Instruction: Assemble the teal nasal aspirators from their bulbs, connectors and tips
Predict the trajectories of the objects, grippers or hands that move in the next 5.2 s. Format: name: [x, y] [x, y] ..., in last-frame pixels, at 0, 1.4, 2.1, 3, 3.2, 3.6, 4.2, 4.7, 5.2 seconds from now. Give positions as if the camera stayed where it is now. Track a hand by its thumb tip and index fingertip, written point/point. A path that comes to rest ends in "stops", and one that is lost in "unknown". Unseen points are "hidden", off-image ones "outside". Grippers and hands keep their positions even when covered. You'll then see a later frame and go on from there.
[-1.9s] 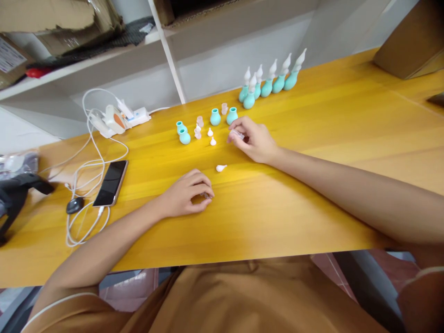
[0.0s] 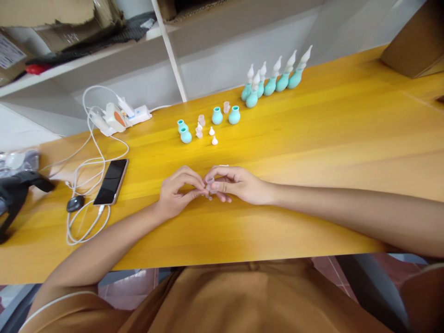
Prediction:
clear plastic connector: [210, 186] [211, 184] [213, 185] [206, 182] [201, 176] [202, 176] [205, 180] stops
white aspirator tip: [222, 168] [222, 168] [222, 168] [222, 168] [222, 168] [220, 166] [214, 177] [215, 179] [214, 182]
left hand: [208, 193]/[203, 190] [209, 191]/[207, 188] [208, 193]/[204, 186] [207, 190]/[202, 177] [202, 180]/[202, 174] [202, 179]/[204, 174] [208, 184]/[207, 179] [209, 186]/[207, 181] [211, 188]/[208, 182]
right hand: [209, 187]/[206, 186] [209, 189]/[209, 187] [211, 196]/[210, 184] [220, 171]/[219, 171] [230, 151]/[227, 153] [223, 173]/[219, 168] [220, 181]/[213, 177] [220, 184]/[217, 179] [219, 184]/[215, 183]

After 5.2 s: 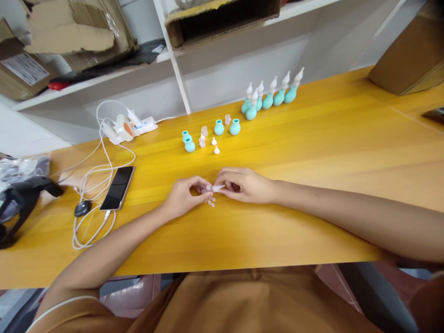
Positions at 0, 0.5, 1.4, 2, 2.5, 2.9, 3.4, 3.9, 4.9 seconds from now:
clear plastic connector: [208, 190] [207, 190] [209, 188] [209, 190] [210, 183] [213, 174] [211, 183] [211, 184] [214, 193]
white aspirator tip: [217, 189] [216, 189] [218, 184] [218, 186] [221, 179] [223, 170] [220, 184] [222, 184] [222, 195]
teal aspirator bulb: [189, 145] [189, 145] [189, 145] [189, 145] [189, 148] [196, 184] [193, 184] [194, 185] [199, 194]
left hand: [214, 195]/[211, 190] [212, 195]/[208, 189] [189, 170]/[192, 153] [181, 154]/[187, 145] [189, 149]/[184, 145] [205, 185]/[203, 180] [207, 185]/[202, 178] [209, 190]/[201, 181] [215, 202]/[207, 191]
right hand: [222, 191]/[217, 190] [218, 193]/[216, 190] [215, 176]/[229, 184] [214, 178]/[227, 185] [217, 168]/[230, 178] [221, 161]/[231, 175] [217, 186]/[229, 188] [216, 190]/[226, 191] [219, 202]/[223, 193]

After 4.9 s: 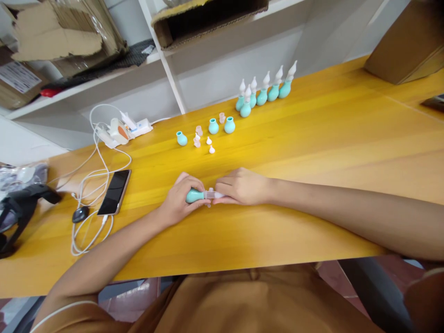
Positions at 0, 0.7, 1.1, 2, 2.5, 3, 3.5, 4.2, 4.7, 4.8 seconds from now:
clear plastic connector: [210, 194] [208, 192] [209, 193] [207, 180] [256, 93] [264, 95] [258, 96] stops
white aspirator tip: [218, 195] [217, 192] [217, 193] [215, 177] [258, 83] [264, 88] [258, 88] stops
teal aspirator bulb: [194, 196] [194, 194] [195, 195] [191, 186] [255, 110] [261, 106] [256, 106] stops
left hand: [211, 203]/[203, 193] [211, 200]/[201, 190] [212, 201]/[203, 190] [202, 194]/[197, 176] [192, 184]/[199, 180] [197, 193]/[204, 190] [199, 195]/[206, 192] [204, 196]/[208, 194] [204, 210]/[213, 202] [206, 209]/[213, 205]
right hand: [215, 203]/[220, 194] [214, 200]/[219, 191] [213, 202]/[218, 193] [216, 170]/[230, 179] [256, 79]/[270, 88] [260, 82]/[281, 89] [256, 77]/[273, 82] [251, 58]/[247, 63] [208, 143]/[213, 139] [205, 142]/[213, 138]

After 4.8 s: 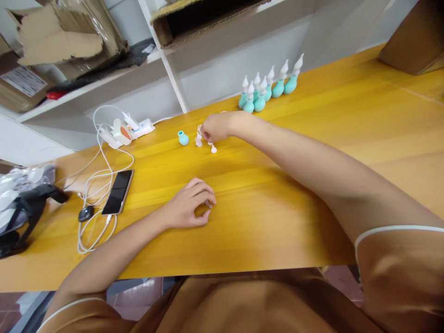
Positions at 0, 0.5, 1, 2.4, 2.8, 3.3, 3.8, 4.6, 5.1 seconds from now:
white aspirator tip: [210, 142] [206, 163] [218, 175] [211, 195] [211, 197] [213, 183] [218, 177] [224, 181] [224, 181]
clear plastic connector: [198, 142] [198, 142] [198, 142] [198, 142] [198, 142] [198, 142] [198, 142] [200, 143] [219, 176]
left hand: [208, 210]/[214, 205] [210, 206]/[211, 206] [211, 204]/[212, 205] [208, 199]/[203, 193] [209, 202]/[206, 195] [198, 190]/[205, 190] [201, 189]/[206, 190] [212, 200]/[215, 201] [209, 196]/[210, 196]
right hand: [207, 141]/[215, 137] [212, 160]/[211, 161] [220, 171]/[221, 171] [213, 193]/[214, 191] [214, 195]/[216, 194] [216, 182]/[218, 179] [224, 176]/[221, 176] [202, 141]/[200, 143] [214, 177]/[214, 163]

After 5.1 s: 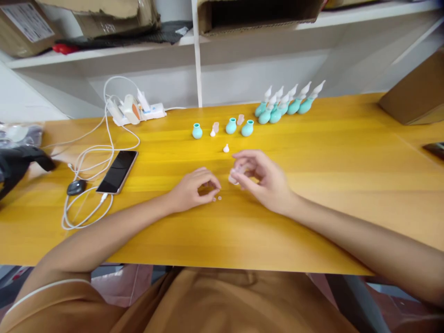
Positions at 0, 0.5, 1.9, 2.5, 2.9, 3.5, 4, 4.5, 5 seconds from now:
white aspirator tip: [232, 179] hidden hidden hidden [237, 179] [230, 184] [226, 188] [227, 191] [228, 192]
clear plastic connector: [237, 173] [232, 192] [231, 197] [228, 197] [218, 184] [218, 186] [219, 189] stops
left hand: [218, 191]/[219, 191] [220, 197]/[218, 192] [221, 201]/[223, 197] [220, 205]/[220, 191] [212, 189]/[214, 181] [213, 191]/[218, 185] [216, 194]/[219, 188] stops
right hand: [233, 173]/[233, 159] [226, 202]/[230, 190] [225, 206]/[229, 194] [225, 209]/[228, 192] [241, 176]/[236, 173] [232, 190]/[230, 186] [231, 194]/[229, 188] [231, 197]/[230, 192] [230, 196]/[229, 193]

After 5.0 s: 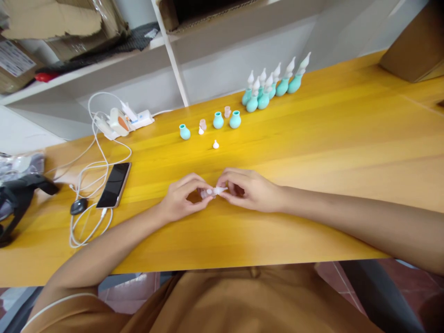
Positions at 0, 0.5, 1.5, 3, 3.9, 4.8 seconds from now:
white aspirator tip: [219, 191] [218, 193] [220, 195] [233, 141] [236, 124] [220, 179]
clear plastic connector: [208, 192] [208, 194] [209, 194] [223, 139] [228, 121] [208, 180]
teal aspirator bulb: [235, 120] [235, 120] [235, 120] [235, 120] [234, 119] [195, 175]
left hand: [211, 197]/[212, 190] [213, 201]/[212, 194] [214, 201]/[212, 194] [196, 179]/[201, 171] [202, 184]/[208, 179] [200, 180]/[198, 171]
right hand: [222, 195]/[221, 192] [221, 197]/[219, 195] [221, 197]/[227, 194] [233, 147]/[233, 151] [233, 126]/[238, 130] [221, 183]/[225, 182]

